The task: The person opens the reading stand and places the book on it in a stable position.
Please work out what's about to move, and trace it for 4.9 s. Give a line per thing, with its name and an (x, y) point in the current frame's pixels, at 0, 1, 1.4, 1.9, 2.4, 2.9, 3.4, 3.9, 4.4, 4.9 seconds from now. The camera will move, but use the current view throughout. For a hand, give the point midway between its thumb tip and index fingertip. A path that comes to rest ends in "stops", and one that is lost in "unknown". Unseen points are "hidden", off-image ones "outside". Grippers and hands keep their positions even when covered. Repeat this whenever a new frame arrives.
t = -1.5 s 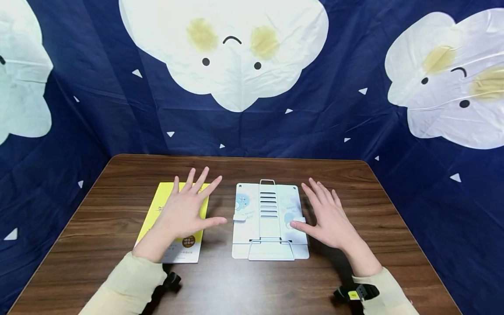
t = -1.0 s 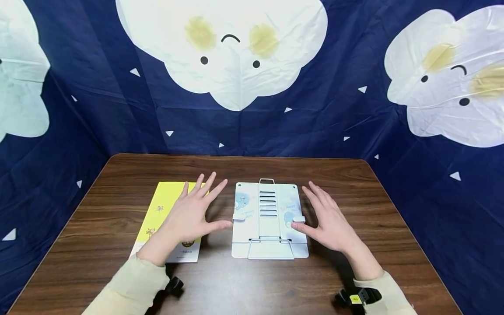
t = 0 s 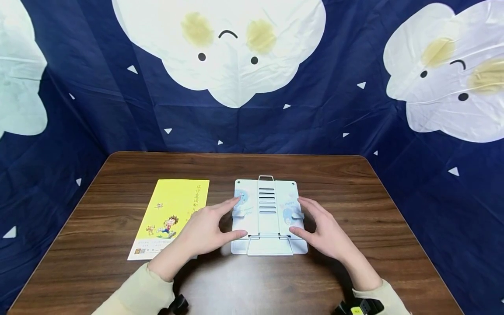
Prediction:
left hand: (236, 216) (242, 231) (244, 235) (245, 239) stops
right hand: (287, 215) (284, 229) (284, 234) (283, 238) stops

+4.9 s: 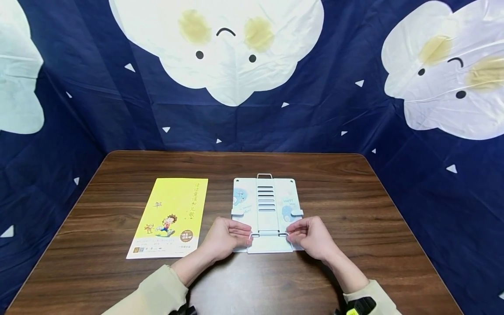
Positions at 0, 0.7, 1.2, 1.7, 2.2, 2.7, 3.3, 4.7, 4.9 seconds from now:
left hand: (245, 238) (245, 239) (244, 241) (246, 239) (246, 242) (247, 245) (246, 240) (222, 185) (224, 185)
right hand: (281, 237) (281, 239) (281, 240) (278, 240) (279, 243) (280, 245) (280, 242) (295, 191) (294, 190)

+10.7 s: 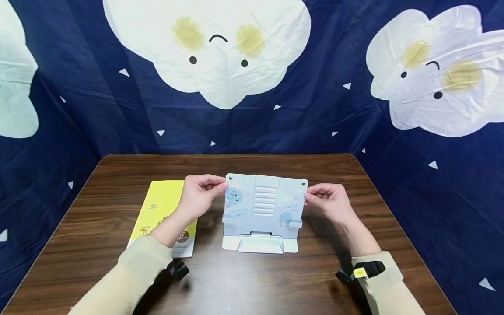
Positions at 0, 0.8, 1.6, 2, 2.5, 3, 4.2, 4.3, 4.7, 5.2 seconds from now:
left hand: (220, 184) (221, 181) (224, 179) (224, 177) (225, 176) (226, 173) (228, 169) (228, 169) (229, 168) (231, 166)
right hand: (299, 196) (300, 195) (300, 195) (300, 196) (301, 197) (301, 198) (300, 205) (300, 206) (299, 208) (298, 211)

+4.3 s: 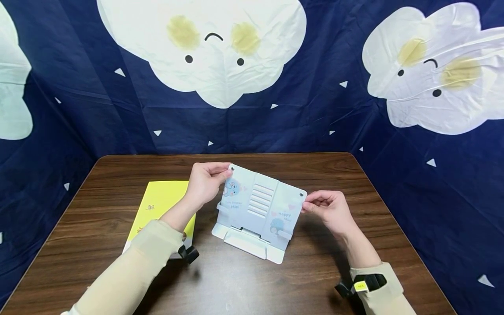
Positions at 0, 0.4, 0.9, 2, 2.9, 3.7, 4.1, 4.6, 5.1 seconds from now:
left hand: (225, 169) (226, 167) (228, 166) (255, 185) (256, 187) (256, 188) (256, 188) (255, 187) (252, 185)
right hand: (298, 205) (297, 207) (296, 210) (295, 210) (286, 215) (278, 212) (276, 213) (272, 214) (266, 215)

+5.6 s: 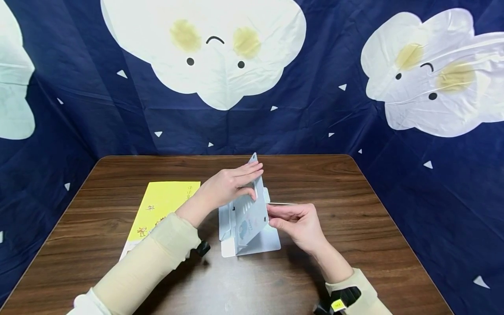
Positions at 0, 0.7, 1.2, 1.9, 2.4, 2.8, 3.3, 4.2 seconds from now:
right hand: (263, 217) (255, 223) (252, 223) (251, 222) (249, 220) (247, 217) (242, 216) (242, 216)

